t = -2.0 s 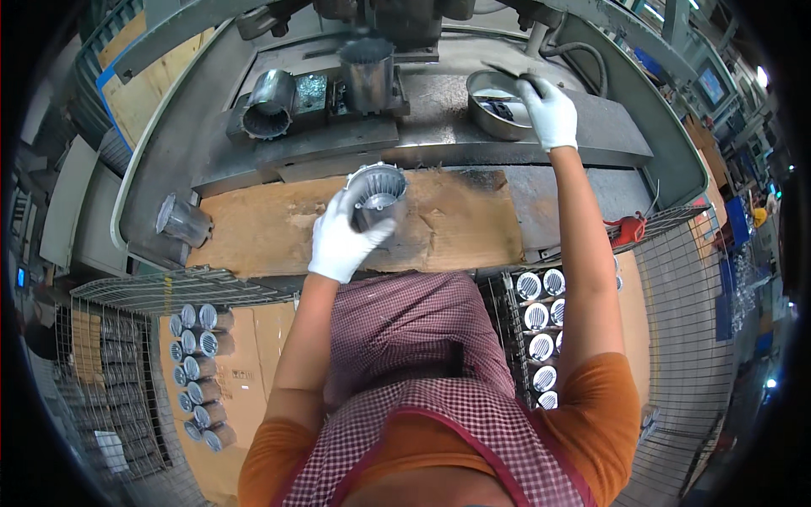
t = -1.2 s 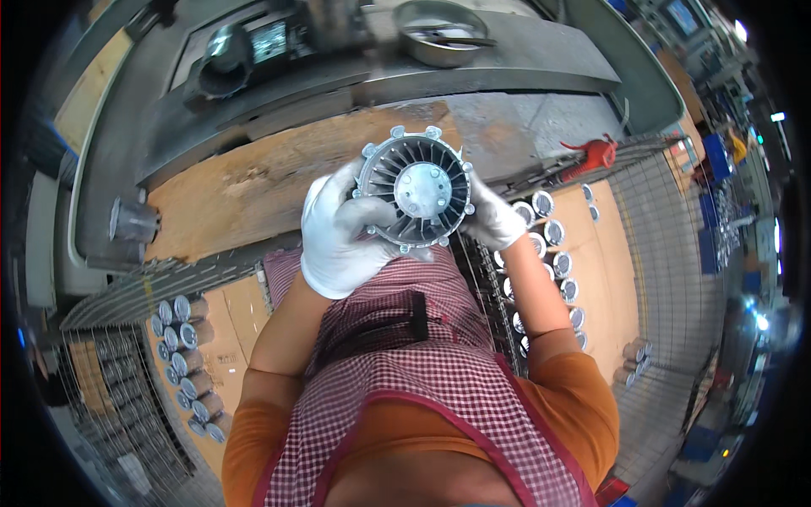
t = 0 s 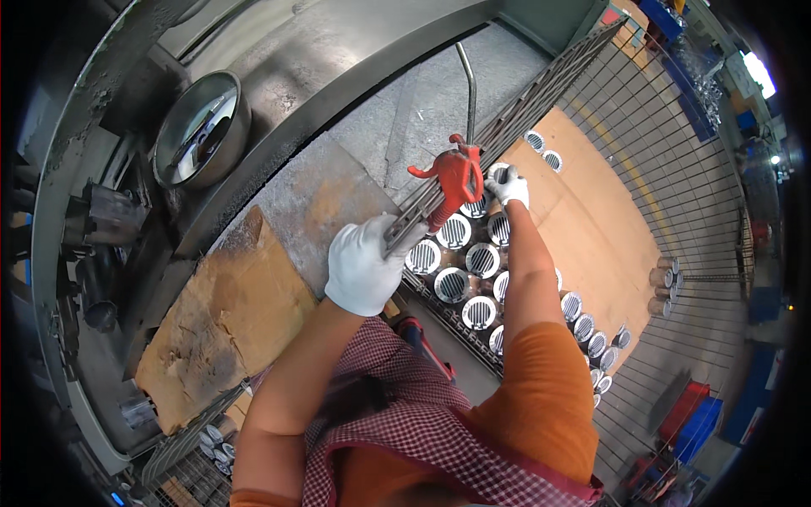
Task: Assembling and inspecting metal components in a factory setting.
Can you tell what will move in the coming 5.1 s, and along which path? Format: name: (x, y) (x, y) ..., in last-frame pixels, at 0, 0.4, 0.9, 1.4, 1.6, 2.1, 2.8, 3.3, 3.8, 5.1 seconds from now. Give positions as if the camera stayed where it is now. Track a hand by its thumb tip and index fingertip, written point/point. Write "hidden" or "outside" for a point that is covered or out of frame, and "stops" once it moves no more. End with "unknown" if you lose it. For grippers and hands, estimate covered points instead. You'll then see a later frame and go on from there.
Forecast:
finned metal cup housing: (139, 413) (139, 413) (139, 413) (139, 410) (145, 388) (149, 402) stops
finned metal cup housing: (219, 466) (219, 466) (219, 466) (219, 466) (219, 466) (219, 466) (219, 466) (219, 448) (234, 433) (120, 400)
finned metal cup housing: hidden hidden hidden hidden (228, 461) (228, 461) (236, 445) (254, 446) (265, 437) (121, 427)
left hand: (422, 234)/(391, 224) (426, 220)/(393, 211) (320, 291)/(308, 269) (127, 403)/(122, 402) (130, 381)/(134, 383) (173, 449)/(171, 453) (233, 428)/(232, 438) (258, 422)/(256, 426) (256, 427)/(234, 417) (120, 415)/(120, 407)
right hand: (487, 184)/(514, 164) (511, 161)/(521, 157) (383, 148)/(383, 131) (371, 124)/(395, 110) (388, 114)/(409, 104) (397, 105)/(419, 94) (430, 74)/(456, 70) (422, 73)/(452, 70) (426, 76)/(450, 72) (369, 118)/(404, 109)

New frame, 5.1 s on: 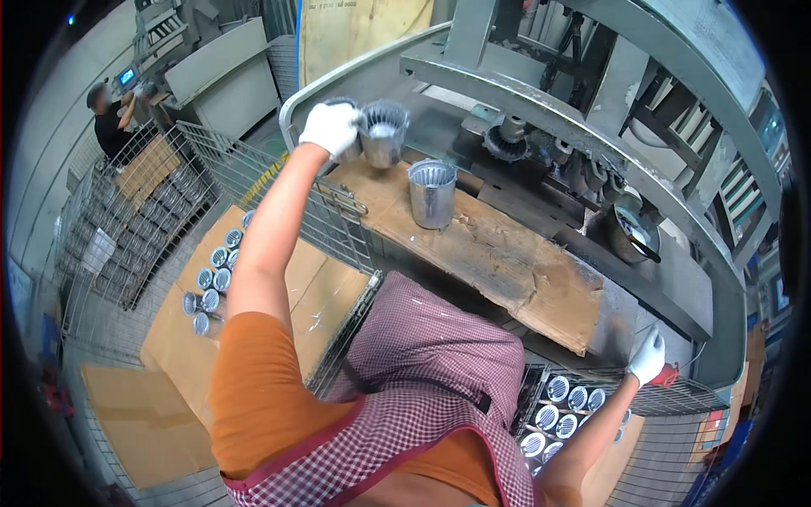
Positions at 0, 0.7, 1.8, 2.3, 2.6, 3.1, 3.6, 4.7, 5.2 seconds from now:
finned metal cup housing: (383, 133) (385, 151) stops
finned metal cup housing: (340, 124) (339, 153) stops
left hand: (353, 125)/(357, 126) (420, 193)/(431, 177) (492, 240)/(489, 225) (493, 240)/(489, 223) (495, 237)/(489, 221) (496, 234)/(489, 221) (492, 238)/(485, 227) (475, 233)/(471, 221) (477, 237)/(472, 226)
right hand: (656, 325)/(655, 337) (660, 331)/(660, 340) (664, 328)/(666, 333) (666, 324)/(671, 331) (666, 325)/(670, 332) (667, 326)/(671, 333) (665, 328)/(666, 334) (648, 331)/(641, 343) (631, 296)/(638, 298)

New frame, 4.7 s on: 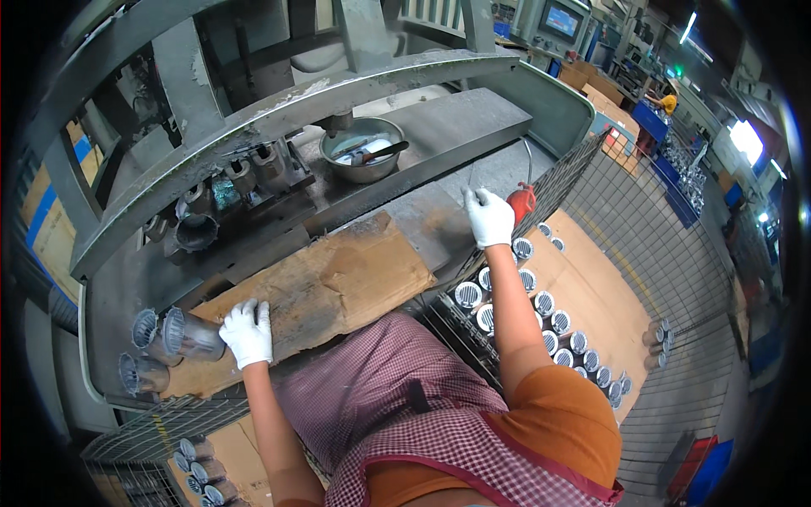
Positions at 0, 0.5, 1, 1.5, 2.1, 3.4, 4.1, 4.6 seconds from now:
finned metal cup housing: (269, 169) (269, 169) (268, 158) (293, 282) (298, 288) (298, 288) (298, 288) (346, 263)
finned metal cup housing: (195, 221) (195, 221) (195, 221) (166, 233) (228, 183) (221, 204) stops
finned metal cup housing: (193, 336) (193, 336) (193, 336) (193, 336) (193, 336) (169, 237) (165, 247) (165, 247)
red air blow gun: (521, 202) (521, 202) (521, 202) (521, 202) (521, 202) (521, 202) (527, 199) (421, 286)
left hand: (263, 307)/(253, 302) (268, 308)/(257, 304) (270, 306)/(259, 302) (187, 221)/(184, 238) (247, 196)/(236, 181) (183, 220)/(178, 233) (297, 288)/(234, 271) (364, 285)/(356, 243)
right hand: (465, 191)/(474, 202) (413, 197)/(419, 190) (256, 165)/(270, 155) (283, 299)/(292, 287) (248, 219)/(268, 203) (479, 188)/(486, 194) (514, 197)/(530, 184) (409, 302)/(410, 279)

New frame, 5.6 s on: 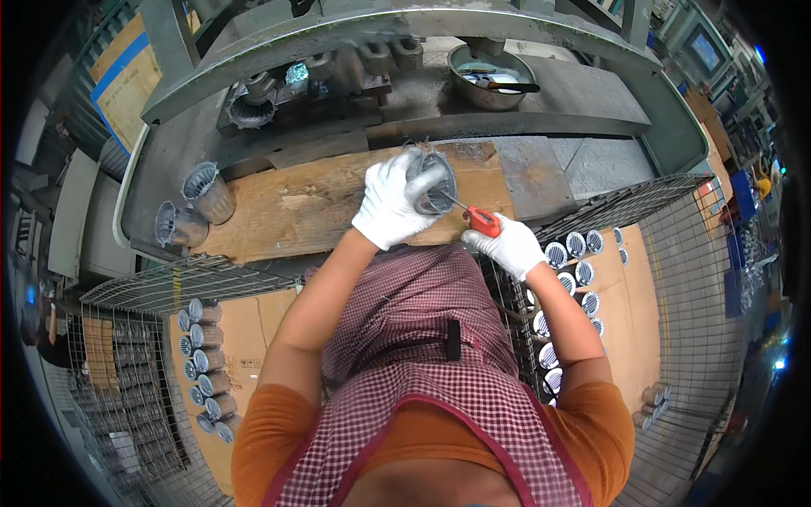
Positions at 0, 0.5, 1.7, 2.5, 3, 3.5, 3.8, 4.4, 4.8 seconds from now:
finned metal cup housing: (428, 184) (388, 187) (359, 178) (357, 175) (358, 175) (354, 174) (353, 175) (394, 208) (439, 239)
dark-handled brush: (509, 86) (509, 86) (517, 80) (427, 66) (364, 35) (484, 12) (419, 11) (500, 82) (507, 90)
red air blow gun: (482, 222) (509, 211) (628, 191) stops
left hand: (439, 208)/(442, 171) (418, 218)/(385, 175) (376, 199)/(338, 166) (382, 196)/(348, 163) (381, 197)/(344, 164) (373, 199)/(337, 170) (373, 197)/(337, 171) (405, 242)/(377, 215) (435, 277)/(407, 251)
right hand: (465, 236)/(482, 229) (485, 225)/(502, 218) (528, 77)/(531, 72) (452, 93)/(458, 76) (387, 53)/(388, 41) (502, 26)/(506, 24) (448, 27)/(452, 24) (514, 85)/(529, 80) (523, 184)/(517, 172)

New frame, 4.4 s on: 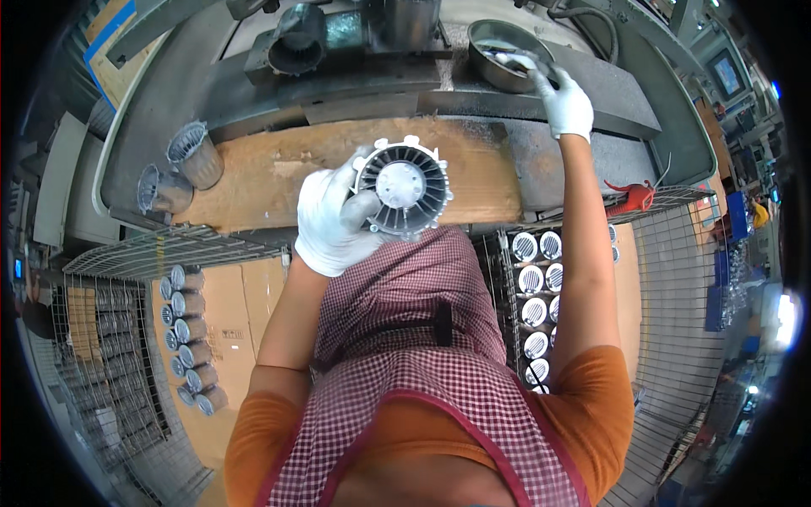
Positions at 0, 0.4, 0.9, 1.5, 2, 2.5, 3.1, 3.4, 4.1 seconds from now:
finned metal cup housing: (400, 188) (451, 227) (603, 254) (600, 274) (585, 262) (595, 263) stops
finned metal cup housing: (195, 155) (195, 155) (195, 155) (195, 155) (195, 155) (195, 155) (195, 155) (196, 152) (251, 171)
left hand: (407, 224)/(381, 193) (441, 268)/(415, 238) (457, 194)/(447, 145) (421, 191)/(420, 167) (412, 188)/(416, 164) (424, 183)/(416, 164) (342, 151)/(332, 141) (212, 145)/(201, 149) (242, 166)/(245, 137)
right hand: (536, 71)/(550, 67) (535, 174)/(529, 160) (623, 284)/(602, 245) (592, 266)/(612, 271) (576, 254)/(593, 263) (618, 186)/(637, 181) (599, 164)/(596, 167) stops

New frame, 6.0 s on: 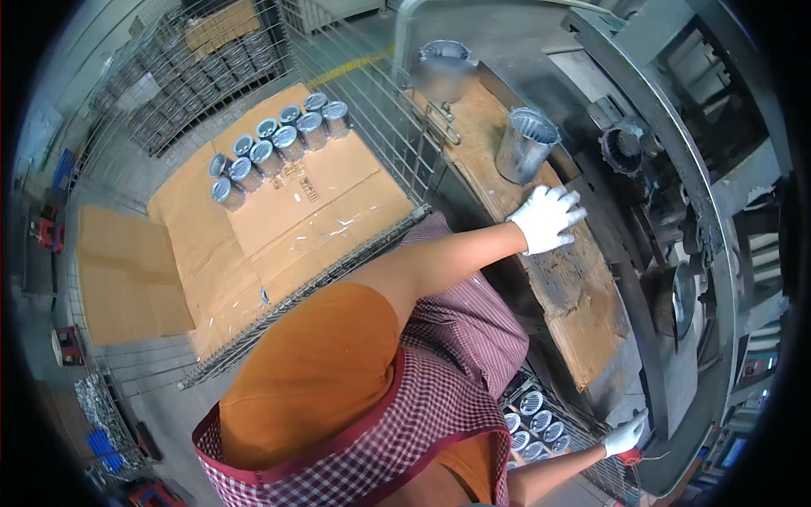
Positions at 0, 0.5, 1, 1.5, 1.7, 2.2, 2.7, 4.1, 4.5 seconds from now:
left hand: (568, 242)/(574, 218) (559, 232)/(562, 207) (555, 218)/(566, 194) (559, 217)/(565, 196) (559, 216)/(570, 195) (546, 224)/(555, 204) (556, 226)/(567, 202) (558, 237)/(563, 213) (556, 237)/(562, 212)
right hand: (645, 413)/(642, 413) (627, 409)/(625, 409) (635, 400)/(623, 404) (636, 400)/(622, 406) (636, 401)/(623, 406) (636, 403)/(620, 409) (635, 405)/(619, 412) stops

